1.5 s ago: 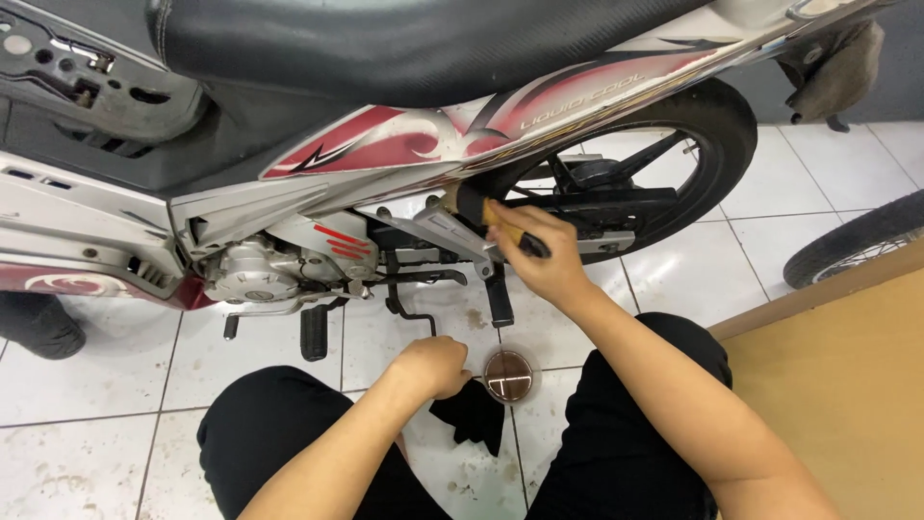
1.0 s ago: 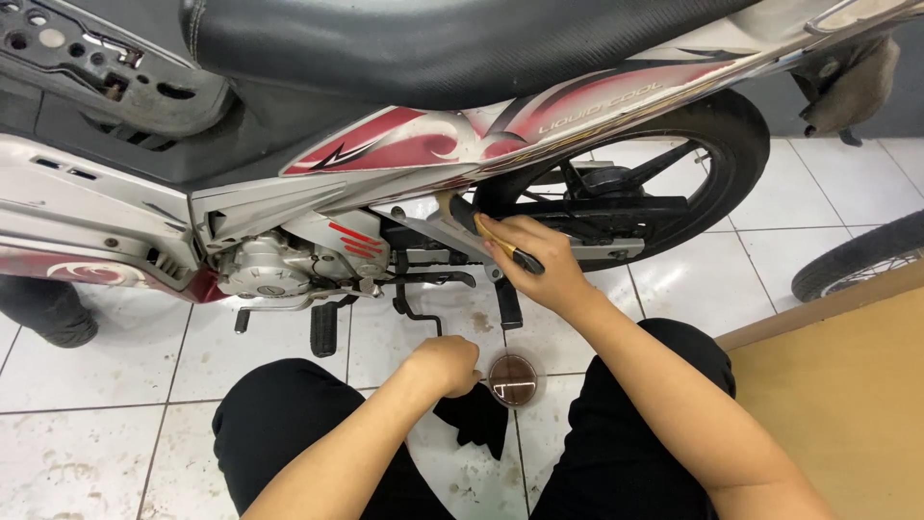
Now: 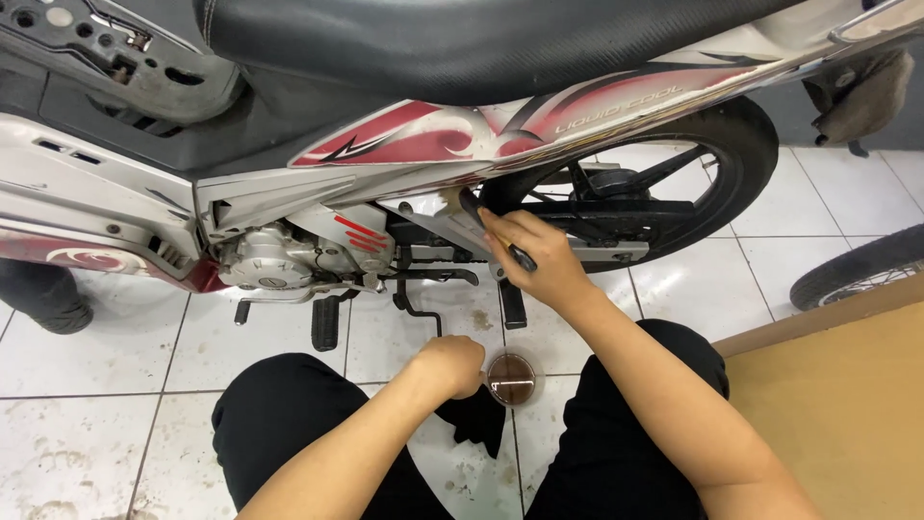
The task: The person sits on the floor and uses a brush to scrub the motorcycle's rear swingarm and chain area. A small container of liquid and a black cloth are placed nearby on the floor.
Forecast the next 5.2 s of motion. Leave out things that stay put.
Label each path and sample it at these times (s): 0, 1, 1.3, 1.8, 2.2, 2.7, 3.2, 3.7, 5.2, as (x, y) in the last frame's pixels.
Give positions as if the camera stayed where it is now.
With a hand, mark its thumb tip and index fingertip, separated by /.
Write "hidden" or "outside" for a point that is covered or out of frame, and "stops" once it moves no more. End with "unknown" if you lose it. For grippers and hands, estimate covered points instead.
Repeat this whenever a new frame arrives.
right hand: (486, 236)/(475, 221) (480, 236)/(473, 217) (478, 240)/(468, 227) (479, 236)/(469, 221) (484, 229)/(474, 213) (489, 227)/(482, 217) (476, 233)/(472, 220) (472, 231)/(467, 223) (494, 220)/(493, 212)

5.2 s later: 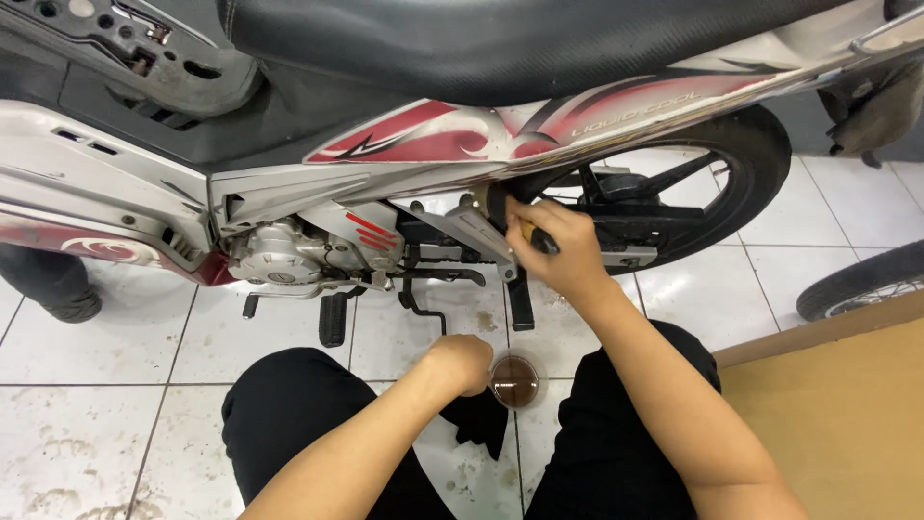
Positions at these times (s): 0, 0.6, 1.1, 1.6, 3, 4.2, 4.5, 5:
paintbrush with black and yellow handle: (514, 220) (442, 238) (437, 239) (444, 247) (482, 238) (529, 232) (532, 234) (540, 242)
right hand: (507, 222)/(506, 214) (434, 245)/(431, 235) (435, 253)/(428, 244) (443, 260)/(433, 253) (476, 251)/(468, 243) (534, 226)/(531, 230) (537, 229)/(532, 228) (540, 233)/(538, 234)

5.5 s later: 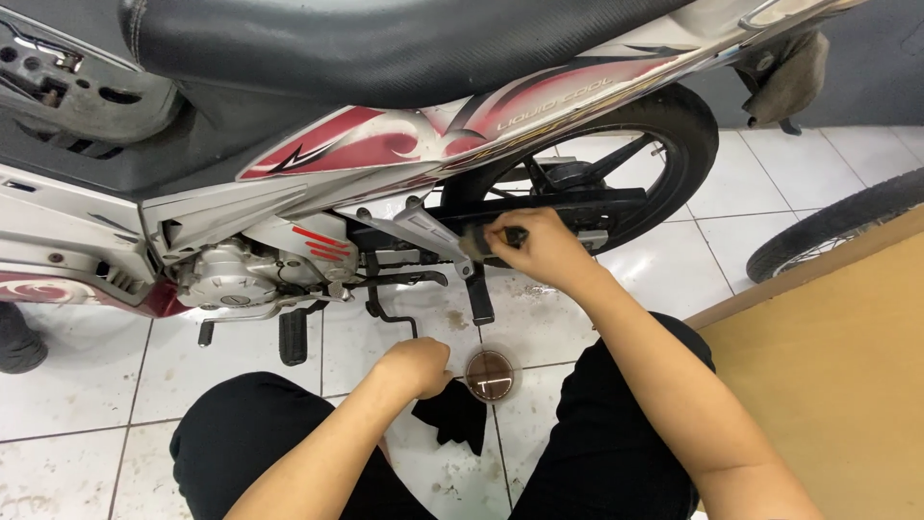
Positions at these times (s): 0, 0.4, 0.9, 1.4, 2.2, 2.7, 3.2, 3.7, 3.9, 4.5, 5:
paintbrush with black and yellow handle: (492, 238) (527, 224) (523, 246) (502, 253) (480, 248) (489, 247) (491, 243) (501, 237) (508, 232) (525, 243) (517, 238)
thin metal tool: (459, 377) (459, 376) (459, 375) (460, 376) (460, 376) (459, 376) (459, 375) (462, 372) (461, 373) (446, 371) (414, 328)
left hand: (446, 371)/(432, 370) (448, 372)/(434, 367) (448, 372)/(436, 364) (448, 373)/(436, 364) (447, 371)/(436, 367) (446, 372)/(437, 367) (448, 372)/(439, 362) (456, 380)/(445, 370) (452, 366)/(440, 359) (433, 354)/(421, 349) (432, 300)/(430, 281)
right hand: (486, 239)/(487, 236) (522, 224)/(524, 221) (516, 258)/(519, 252) (493, 258)/(494, 251) (472, 245)/(479, 250) (488, 247)/(489, 243) (482, 240)/(482, 234) (490, 238)/(487, 231) (499, 238)/(498, 226) (514, 248)/(511, 241) (511, 237)/(509, 232)

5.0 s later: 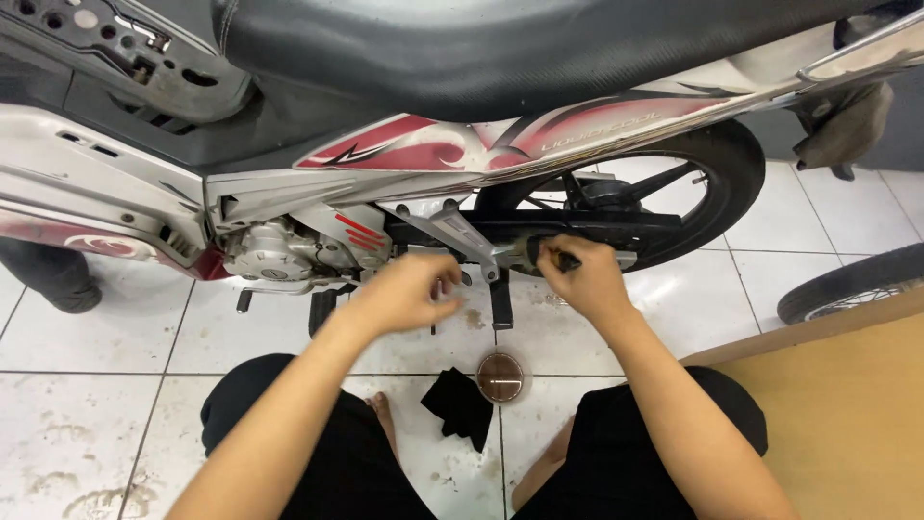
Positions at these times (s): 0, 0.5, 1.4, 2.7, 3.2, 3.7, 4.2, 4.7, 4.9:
paintbrush with black and yellow handle: (546, 254) (519, 254) (521, 248) (501, 265) (486, 249) (459, 258) (428, 236) (410, 235) (437, 230)
thin metal tool: (435, 325) (403, 269) (398, 266) (389, 267) (387, 268) (389, 270) stops
left hand: (456, 304)/(457, 284) (390, 278)/(388, 269) (385, 272)/(383, 259) (372, 279)/(374, 274) (373, 281)/(372, 276) (376, 284)/(370, 280) (381, 285)/(373, 279) stops
right hand: (540, 252)/(539, 248) (514, 252)/(516, 245) (524, 237)/(523, 239) (496, 264)/(496, 260) (473, 254)/(474, 247) (447, 266)/(451, 262) (422, 242)/(428, 244) (400, 237)/(403, 238) (422, 232)/(426, 232)

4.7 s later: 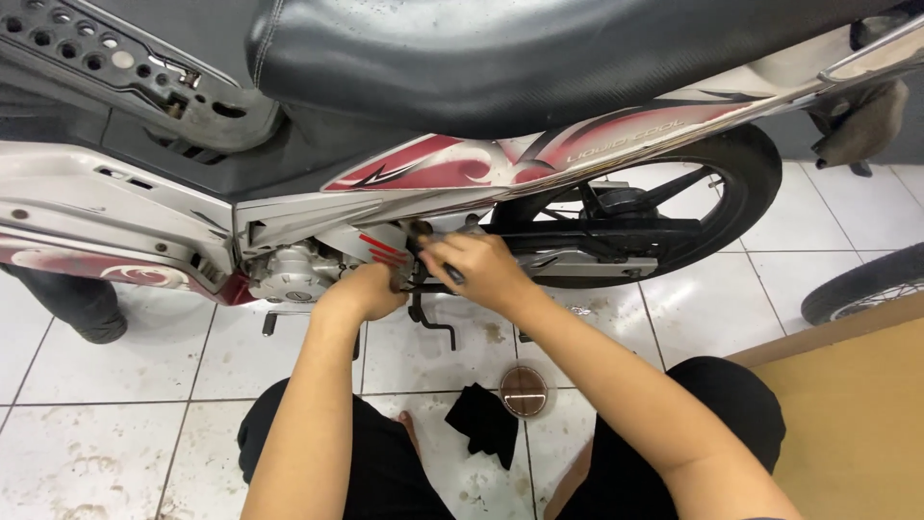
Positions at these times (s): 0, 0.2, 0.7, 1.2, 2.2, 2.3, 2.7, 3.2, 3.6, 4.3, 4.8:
paintbrush with black and yellow handle: (433, 251) (460, 245) (528, 225) (528, 242) (541, 246) (541, 253) (569, 249) (551, 271) (594, 250) (545, 269) (535, 277)
thin metal tool: (413, 290) (416, 292) (419, 294) (420, 294) (434, 294) (435, 293) (434, 294) (444, 294) stops
left hand: (408, 302)/(394, 299) (410, 306)/(398, 304) (410, 305)/(402, 300) (413, 303)/(405, 296) (429, 303)/(420, 299) (427, 303)/(419, 299) (428, 304)/(420, 298) stops
right hand: (424, 254)/(427, 255) (446, 248)/(450, 248) (520, 217)/(521, 216) (524, 239)/(525, 236) (538, 244)/(537, 241) (543, 245)/(544, 244) (563, 245)/(565, 242) (548, 280)/(544, 272) (586, 253)/(586, 248) (540, 271)/(539, 266) (523, 283)/(526, 275)

